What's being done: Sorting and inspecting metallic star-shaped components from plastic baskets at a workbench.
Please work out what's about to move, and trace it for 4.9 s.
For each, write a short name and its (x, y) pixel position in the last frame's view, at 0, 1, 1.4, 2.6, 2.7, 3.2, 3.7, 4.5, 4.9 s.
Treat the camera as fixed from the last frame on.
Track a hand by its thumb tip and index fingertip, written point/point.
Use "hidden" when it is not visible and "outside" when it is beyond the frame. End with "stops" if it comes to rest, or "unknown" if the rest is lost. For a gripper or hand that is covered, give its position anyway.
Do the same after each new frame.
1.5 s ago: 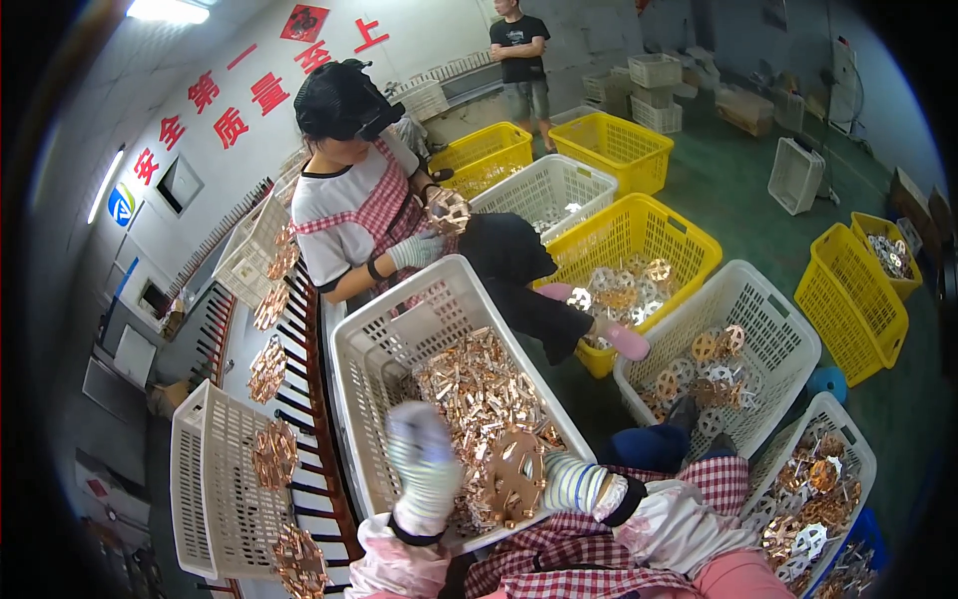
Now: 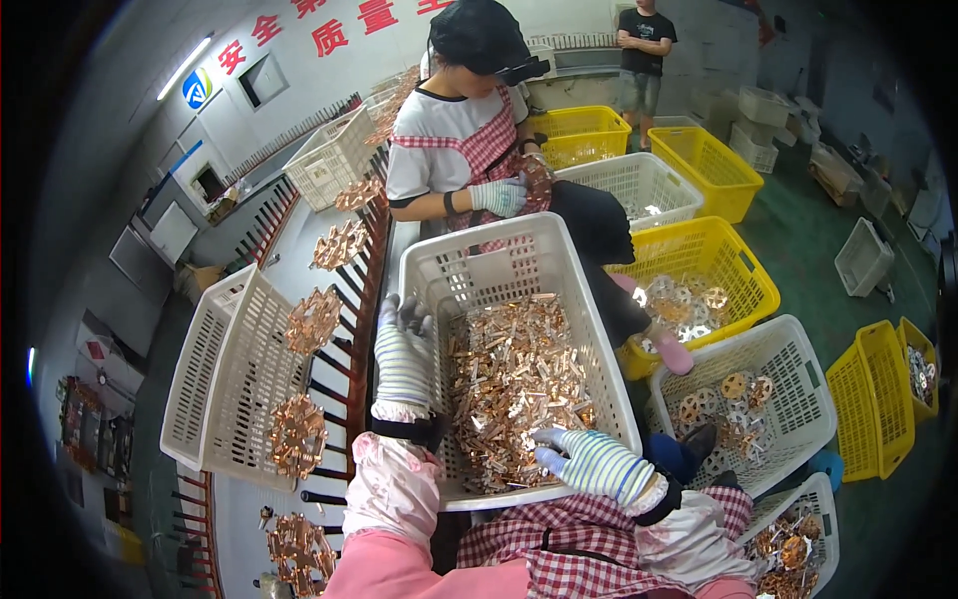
round copper plate with clipped-on metal pieces: (340, 244) (335, 244) (551, 400) (545, 432) (540, 432) (554, 426) (554, 435) (542, 442) (553, 425)
left hand: (382, 303)/(395, 296) (348, 288)/(368, 273) (524, 391)/(529, 372) (534, 418)/(547, 402) (526, 422)/(536, 406) (533, 414)/(527, 405) (541, 411)/(546, 390) (549, 405)/(557, 381) (528, 385)/(530, 371)
right hand: (539, 451)/(539, 437) (540, 426)/(543, 401) (562, 414)/(550, 396) (541, 451)/(546, 447) (540, 449)/(547, 444) (566, 418)/(551, 398) (580, 423)/(562, 417) (555, 450)/(559, 442) (553, 447)/(554, 432)

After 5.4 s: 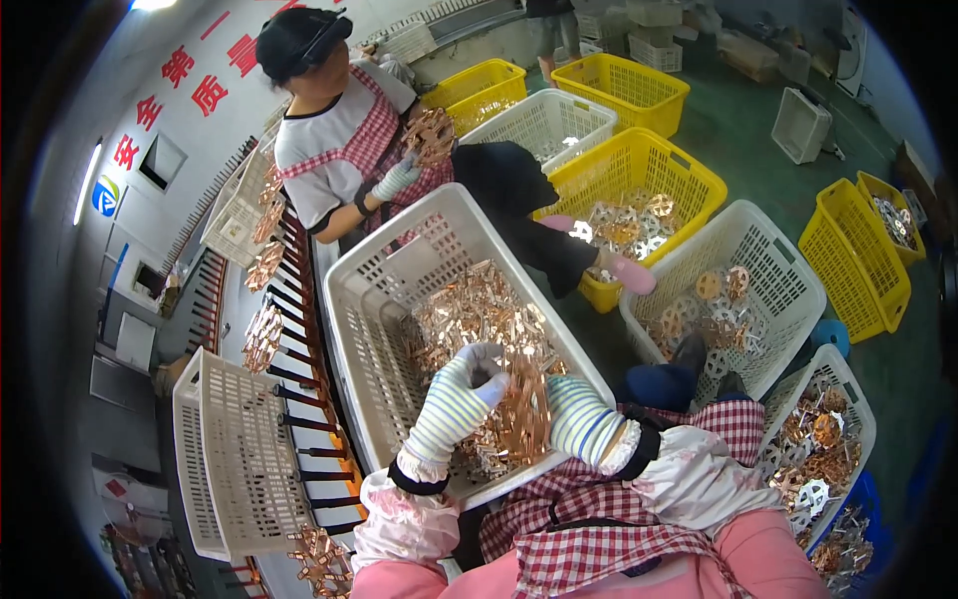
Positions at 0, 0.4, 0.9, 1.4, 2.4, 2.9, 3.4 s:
round copper plate with clipped-on metal pieces: (519, 407) (523, 416) (519, 419) (526, 421) (534, 387) (599, 339) hidden
left hand: (504, 377)/(500, 355) (500, 378)/(494, 367) (514, 374)/(509, 362) (531, 390)/(532, 366) (521, 428)/(525, 408) (444, 354)/(439, 328) (388, 329)/(391, 316)
right hand: (538, 416)/(542, 407) (538, 422)/(540, 407) (543, 430)/(542, 411) (536, 426)/(541, 418) (543, 407)/(551, 407) (577, 367)/(563, 333) (638, 278)/(609, 276)

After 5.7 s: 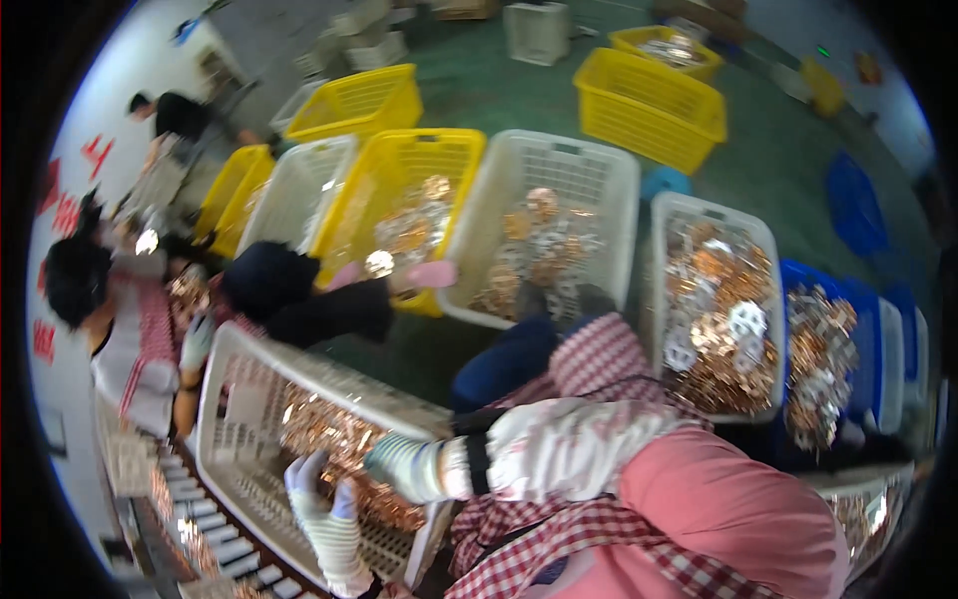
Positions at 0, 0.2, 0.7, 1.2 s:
left hand: (350, 480)/(326, 461) (334, 473)/(312, 449) (293, 483)/(276, 465) (326, 478)/(307, 454)
right hand: (397, 479)/(385, 477) (378, 479)/(379, 477) (362, 490)/(366, 488) (367, 476)/(370, 476)

